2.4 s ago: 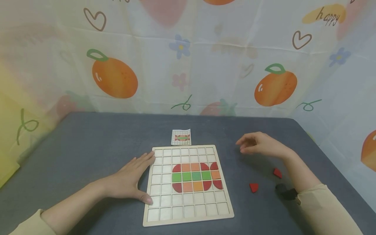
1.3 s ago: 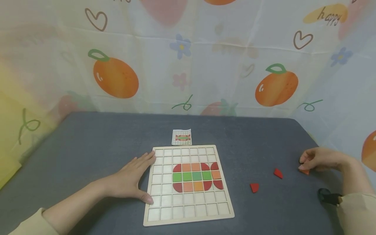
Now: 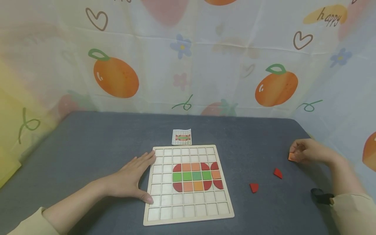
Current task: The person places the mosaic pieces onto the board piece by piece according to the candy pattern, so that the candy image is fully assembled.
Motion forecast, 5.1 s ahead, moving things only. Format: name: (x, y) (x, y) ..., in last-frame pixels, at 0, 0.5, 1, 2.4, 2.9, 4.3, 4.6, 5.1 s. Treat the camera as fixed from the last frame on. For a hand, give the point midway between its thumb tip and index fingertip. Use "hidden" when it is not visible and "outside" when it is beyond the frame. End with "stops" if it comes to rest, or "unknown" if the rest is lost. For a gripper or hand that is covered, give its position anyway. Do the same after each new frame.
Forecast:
orange square mosaic tile: (292, 157) (263, 145) (235, 145) (174, 166) (163, 170) (166, 178) stops
right hand: (286, 156) (258, 144) (231, 145) (169, 165) (161, 167) (164, 175) (164, 174) (178, 162)

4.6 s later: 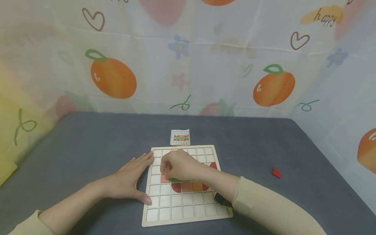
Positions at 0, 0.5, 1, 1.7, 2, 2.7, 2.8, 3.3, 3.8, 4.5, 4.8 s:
red quarter-circle mosaic tile: (276, 172) (276, 172) (276, 172) (276, 172) (276, 172) (275, 172) (274, 172) (267, 170) (246, 159) (206, 158) (196, 161)
right hand: (162, 174) (176, 162) (205, 149) (250, 156) (270, 167) (271, 173) (271, 173) (267, 169) (241, 159) (202, 157) (192, 160)

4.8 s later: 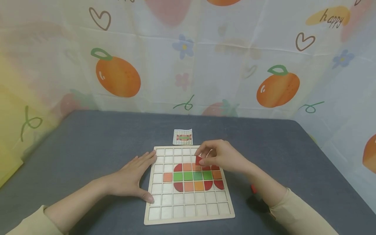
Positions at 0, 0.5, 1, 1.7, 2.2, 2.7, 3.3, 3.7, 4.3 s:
red quarter-circle mosaic tile: (199, 161) (178, 161) (165, 158) (167, 166) stops
right hand: (194, 160) (174, 159) (161, 157) (163, 163) (164, 165) (164, 165) (169, 153) (192, 148) (228, 160)

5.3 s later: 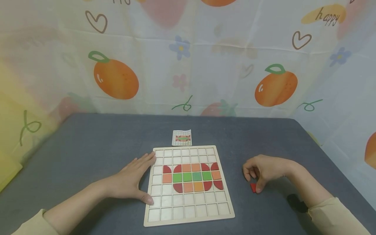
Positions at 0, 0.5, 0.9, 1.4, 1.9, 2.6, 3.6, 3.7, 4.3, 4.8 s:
red quarter-circle mosaic tile: (254, 187) (251, 180) (247, 175) (231, 170) (211, 173) (178, 170) (167, 187) stops
right hand: (250, 186) (248, 180) (243, 176) (227, 172) (205, 175) (172, 173) (166, 184) stops

